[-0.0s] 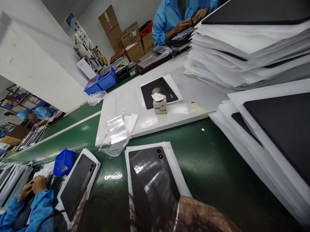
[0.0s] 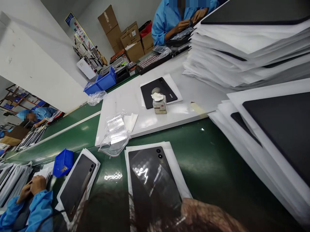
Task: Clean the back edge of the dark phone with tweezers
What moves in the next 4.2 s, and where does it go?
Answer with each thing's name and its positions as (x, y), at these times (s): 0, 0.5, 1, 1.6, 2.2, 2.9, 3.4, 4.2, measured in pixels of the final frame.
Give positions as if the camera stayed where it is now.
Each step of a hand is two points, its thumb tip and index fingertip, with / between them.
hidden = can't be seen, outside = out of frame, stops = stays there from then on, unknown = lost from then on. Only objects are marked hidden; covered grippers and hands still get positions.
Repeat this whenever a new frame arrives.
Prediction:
black tweezers: hidden hidden (186, 173) (185, 181) (184, 180) (196, 170) (196, 170) (180, 146)
clear plastic film sheet: hidden hidden (137, 191) (145, 190) (147, 191) (151, 189) (151, 191) (158, 200)

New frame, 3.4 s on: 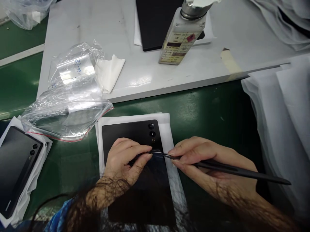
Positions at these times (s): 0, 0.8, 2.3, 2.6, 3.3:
black tweezers: (229, 169) (194, 121) (196, 123) (179, 146) (176, 130)
clear plastic film sheet: (133, 184) (138, 185) (138, 184) (133, 182) (119, 175)
left hand: (145, 147)/(151, 148) (155, 162)/(164, 161) (152, 160)/(163, 160) (154, 157)/(163, 159) (154, 158)/(158, 162)
right hand: (167, 154)/(178, 166) (157, 128)/(173, 128) (169, 121)/(168, 124) (167, 141)/(147, 136) (168, 119)/(154, 114)

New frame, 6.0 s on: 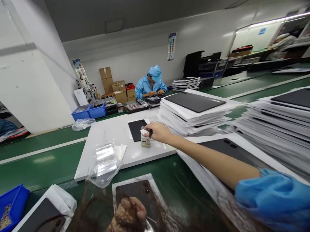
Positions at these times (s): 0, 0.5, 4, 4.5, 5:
black tweezers: (150, 133) (150, 130) (154, 143) (157, 160) (161, 184)
right hand: (146, 132)/(145, 131) (143, 130)/(147, 132) (143, 138)/(142, 136) unknown

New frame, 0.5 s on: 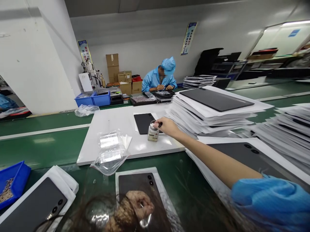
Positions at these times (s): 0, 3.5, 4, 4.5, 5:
black tweezers: (159, 124) (164, 138) (167, 156) (169, 180) (173, 212)
clear plastic film sheet: hidden hidden outside outside (141, 231)
right hand: (151, 123)/(155, 126) (153, 131)/(151, 129) unknown

